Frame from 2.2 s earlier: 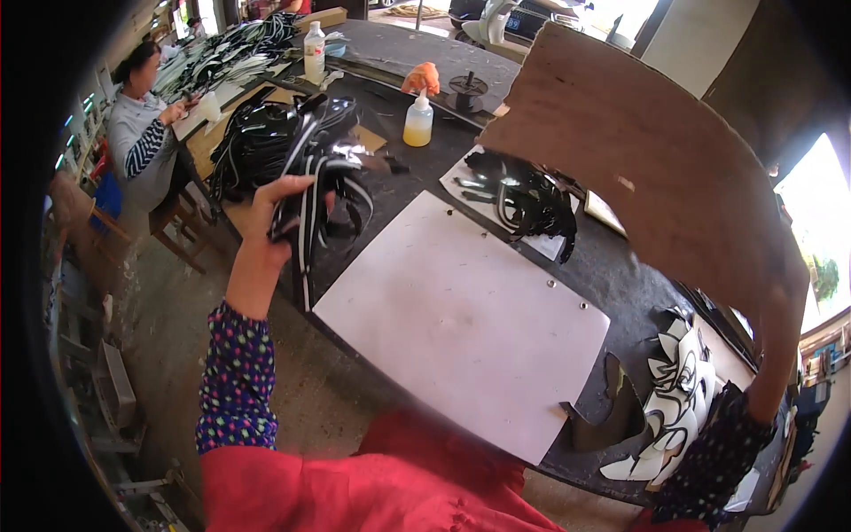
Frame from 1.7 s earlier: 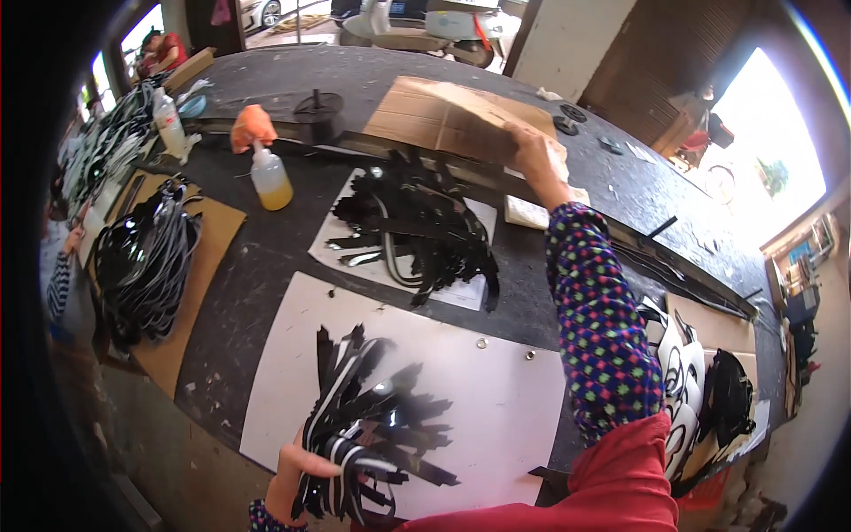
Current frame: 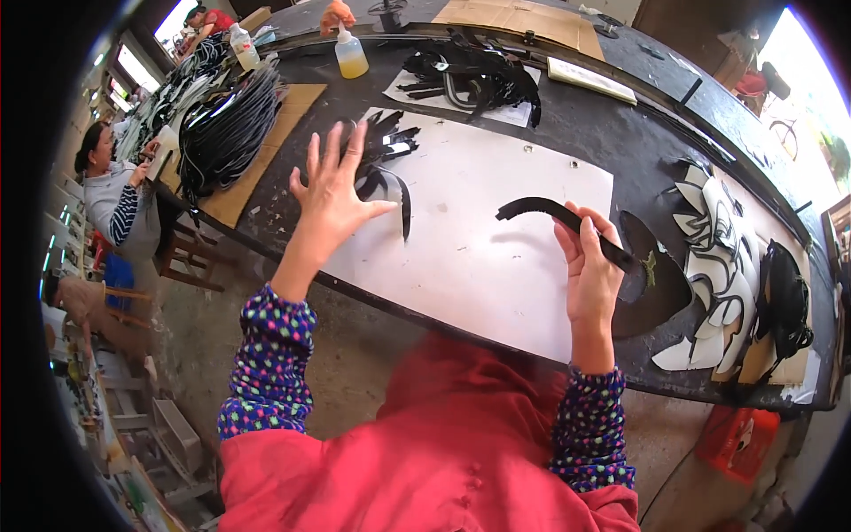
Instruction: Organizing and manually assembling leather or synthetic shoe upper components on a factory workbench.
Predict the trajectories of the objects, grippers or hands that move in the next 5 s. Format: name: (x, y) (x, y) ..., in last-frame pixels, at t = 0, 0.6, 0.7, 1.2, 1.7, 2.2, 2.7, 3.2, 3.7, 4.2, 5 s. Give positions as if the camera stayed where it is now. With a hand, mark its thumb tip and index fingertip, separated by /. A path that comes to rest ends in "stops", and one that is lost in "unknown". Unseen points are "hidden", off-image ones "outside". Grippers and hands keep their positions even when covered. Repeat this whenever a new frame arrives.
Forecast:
curved black trim strip: (565, 215) (493, 254) (468, 248) (468, 263) (447, 259) (451, 263) stops
black U-shaped shoe upper piece: (658, 293) (658, 293) (658, 293) (660, 275) (612, 248) stops
left hand: (384, 207)/(354, 128) (459, 230)/(430, 195) (431, 237)/(396, 188) (504, 283)/(521, 268) (497, 282)/(510, 270) (499, 283)/(512, 272) (498, 285)/(512, 273) (510, 285)/(521, 265) (517, 289)/(522, 275) (499, 273)/(505, 258) (501, 290)/(509, 278)
right hand: (586, 217)/(576, 207) (553, 281)/(552, 271) (538, 275)/(538, 264) (608, 312)/(617, 294) (565, 280)/(567, 278) (555, 278)/(560, 278) (558, 278)/(563, 280) (556, 284)/(561, 283) (552, 286)/(559, 285) (552, 290)/(559, 286) (548, 293)/(557, 289)

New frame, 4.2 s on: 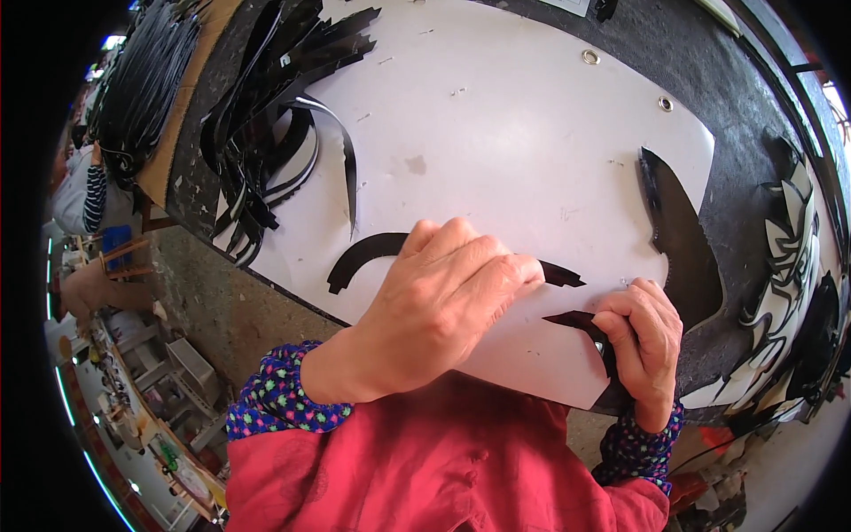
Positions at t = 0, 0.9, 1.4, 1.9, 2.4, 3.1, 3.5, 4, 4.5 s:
curved black trim strip: (399, 243) (399, 243) (399, 243) (442, 237) (446, 239) (446, 239) (445, 239) (444, 238) hidden
black U-shaped shoe upper piece: (690, 270) (688, 274) (688, 266) (691, 244) stops
left hand: (515, 287)/(528, 275) (515, 311)/(531, 306) (309, 313)/(298, 285) (516, 297)/(536, 283) stops
right hand: (593, 315)/(604, 313) (586, 320)/(600, 317) (603, 313)/(618, 313) (606, 292)/(622, 298) (604, 287)/(617, 295) (605, 289)/(617, 296) (604, 287)/(615, 292) (606, 304)/(622, 304) (602, 291)/(613, 294)

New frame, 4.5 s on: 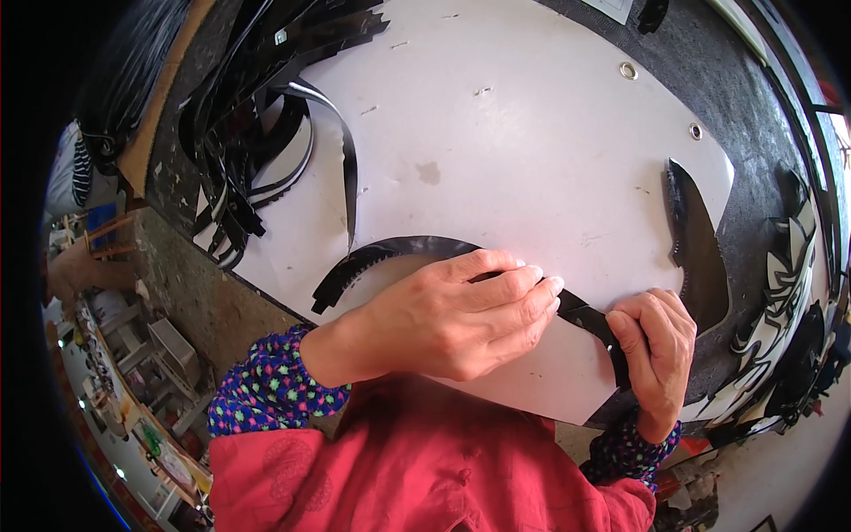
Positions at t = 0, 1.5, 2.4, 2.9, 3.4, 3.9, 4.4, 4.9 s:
curved black trim strip: hidden (445, 243) (458, 249) (477, 241) (460, 212) (523, 178) hidden hidden
black U-shaped shoe upper piece: (703, 275) (705, 277) (705, 276) (720, 338) (706, 304) (702, 312) hidden hidden
right hand: (609, 314)/(619, 319) (607, 311)/(618, 317) (640, 318)/(646, 285) (636, 241)/(639, 170) (594, 170)/(612, 111) (733, 278)/(758, 256) (772, 415)/(793, 375) (724, 367)/(725, 356)

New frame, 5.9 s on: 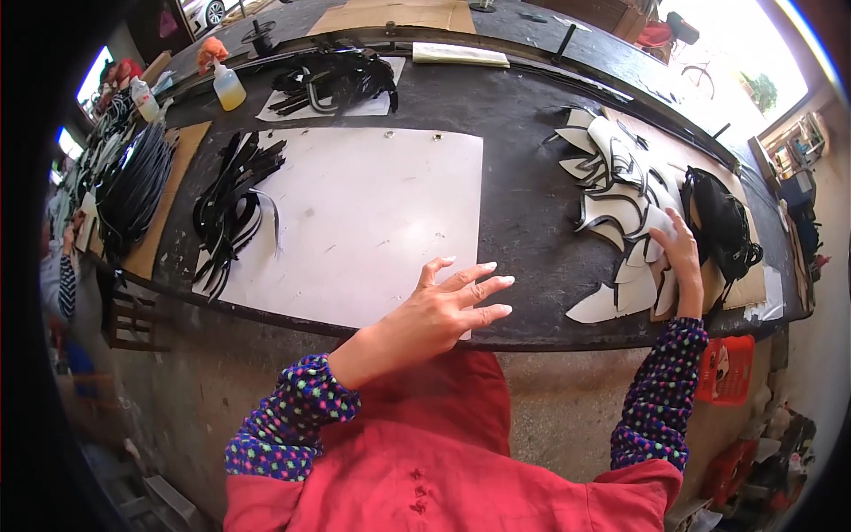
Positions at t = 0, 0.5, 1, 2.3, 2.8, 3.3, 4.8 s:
black U-shaped shoe upper piece: (662, 223) (724, 187) (446, 221) hidden hidden hidden (486, 201)
left hand: (472, 315)/(505, 311) (306, 252)/(316, 242) (329, 238)/(325, 216) (372, 251)/(358, 194) (365, 216)/(361, 222) (362, 211)/(355, 216) (337, 250)/(342, 240)
right hand: (654, 230)/(669, 210) (724, 203)/(733, 187) (447, 250)/(437, 200) (398, 215)/(381, 201) (397, 209)/(389, 194) (409, 199)/(399, 184) (435, 251)/(449, 219)

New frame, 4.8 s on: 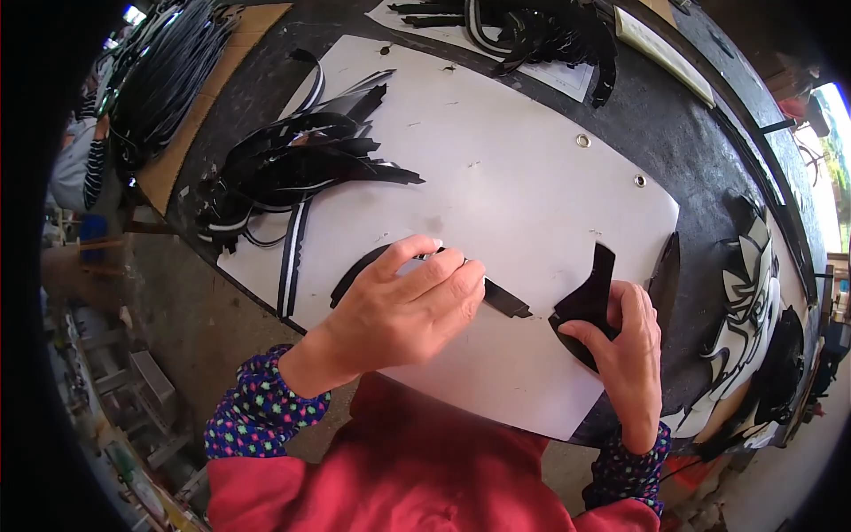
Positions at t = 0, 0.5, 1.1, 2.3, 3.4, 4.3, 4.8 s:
black U-shaped shoe upper piece: (657, 306) (652, 284) (639, 253) (643, 249) stops
left hand: (458, 293)/(471, 285) (467, 306)/(499, 292) (481, 300)/(503, 280) (474, 298)/(508, 288) stops
right hand: (573, 325)/(606, 299) (595, 315)/(594, 278) (563, 311)/(575, 309) (565, 299)/(577, 304) stops

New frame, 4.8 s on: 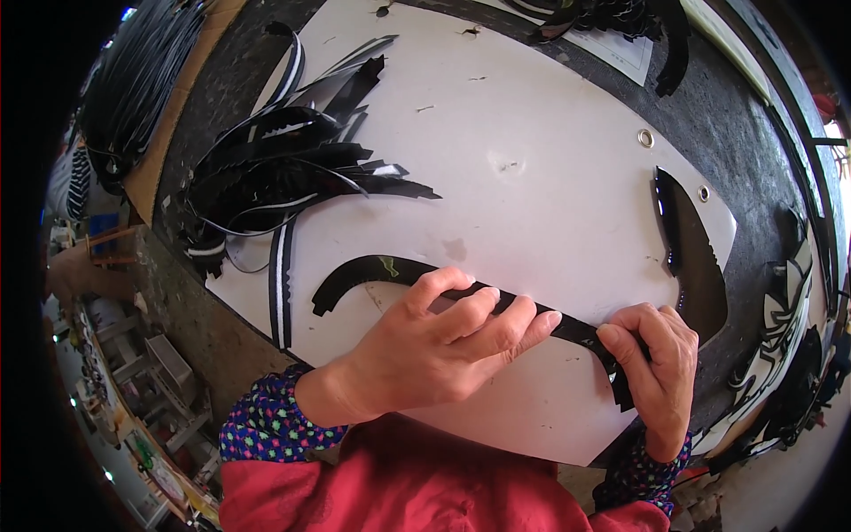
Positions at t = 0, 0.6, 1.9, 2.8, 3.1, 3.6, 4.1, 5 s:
black U-shaped shoe upper piece: (699, 279) (700, 280) (699, 278) (686, 303) (683, 304) (684, 301) (702, 299) (700, 296)
left hand: (503, 329)/(537, 318) (499, 329)/(535, 320) (501, 328)/(533, 318) (524, 370)/(529, 348) (523, 367)/(525, 350) (522, 367)/(525, 352) (433, 353)/(424, 352) (551, 344)/(555, 323)
right hand: (603, 328)/(617, 336) (603, 326)/(618, 333) (606, 347)/(623, 346) (578, 367)/(598, 364) (571, 367)/(590, 364) (571, 365)/(589, 361) (606, 337)/(624, 337) (598, 343)/(615, 340)

